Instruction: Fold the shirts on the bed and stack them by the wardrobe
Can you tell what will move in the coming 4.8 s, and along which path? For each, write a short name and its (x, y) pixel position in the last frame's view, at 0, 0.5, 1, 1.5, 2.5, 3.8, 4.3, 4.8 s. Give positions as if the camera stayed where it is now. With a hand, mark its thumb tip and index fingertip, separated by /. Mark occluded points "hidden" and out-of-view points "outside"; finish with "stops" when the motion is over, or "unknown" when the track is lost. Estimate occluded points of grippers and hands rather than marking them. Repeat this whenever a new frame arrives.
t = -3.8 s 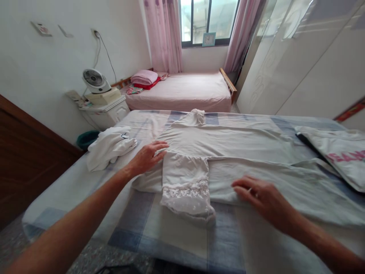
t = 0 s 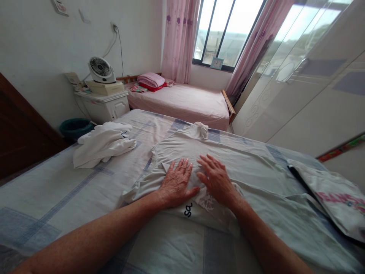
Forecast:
pale T-shirt with lace sleeves and black lettering: (222, 179) (224, 179) (220, 178) (221, 180) (226, 191) (217, 190) (226, 197) (226, 198)
left hand: (200, 189)/(193, 166) (175, 160)/(170, 153) (180, 135)/(180, 134) (195, 128)/(190, 130) (175, 160)/(169, 165) (168, 162)/(170, 153) (177, 168)/(180, 154) (175, 168)/(180, 156)
right hand: (202, 172)/(201, 162) (248, 169)/(250, 162) (270, 162)/(264, 154) (276, 156)/(272, 154) (308, 225)/(300, 218) (202, 146)/(202, 135) (222, 191)/(222, 171) (235, 204)/(232, 188)

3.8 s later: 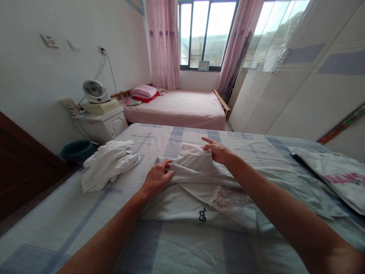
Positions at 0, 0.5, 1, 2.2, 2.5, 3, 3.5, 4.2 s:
pale T-shirt with lace sleeves and black lettering: (225, 190) (236, 197) (236, 198) (242, 196) (236, 197) (240, 196) (238, 191) (244, 195)
left hand: (173, 170)/(173, 161) (183, 176)/(184, 161) (181, 177)/(184, 163) (190, 182)/(198, 171) (196, 213)/(205, 190) (218, 175)/(218, 172) (247, 211)/(251, 194) (245, 209)/(251, 192)
right hand: (204, 149)/(202, 138) (230, 192)/(227, 171) (246, 202)/(240, 187) (232, 194)/(223, 180) (225, 190)/(226, 173) (287, 171)/(280, 165) (285, 169)/(282, 171) (300, 173)/(296, 174)

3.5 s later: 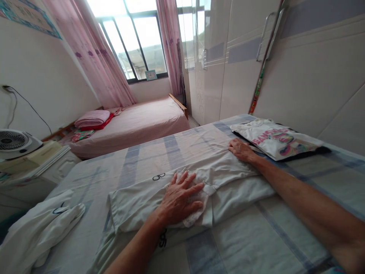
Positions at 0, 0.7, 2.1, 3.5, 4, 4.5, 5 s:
pale T-shirt with lace sleeves and black lettering: (200, 186) (204, 189) (196, 190) (196, 194) (201, 197) (218, 192) (247, 186)
left hand: (203, 207)/(205, 186) (202, 204)/(205, 185) (255, 198)/(247, 179) (107, 226)/(106, 236) (127, 226)/(127, 228) (172, 150)/(169, 151) (211, 166)/(209, 161)
right hand: (229, 147)/(229, 149) (238, 147)/(237, 148) (242, 155)/(244, 156) (240, 162)/(235, 158) (229, 173)/(223, 161) (219, 214)/(211, 190) (239, 244)/(225, 226)

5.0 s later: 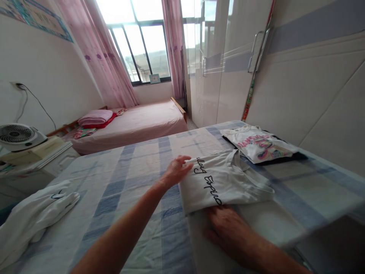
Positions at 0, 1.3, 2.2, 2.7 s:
pale T-shirt with lace sleeves and black lettering: (222, 183) (180, 164) (158, 191) (165, 189)
left hand: (192, 164)/(192, 160) (148, 111)/(150, 104) (121, 196)/(125, 191) (142, 170)/(143, 172)
right hand: (207, 231)/(199, 217) (226, 120)/(222, 113) (188, 173)/(186, 168) (173, 159)/(175, 156)

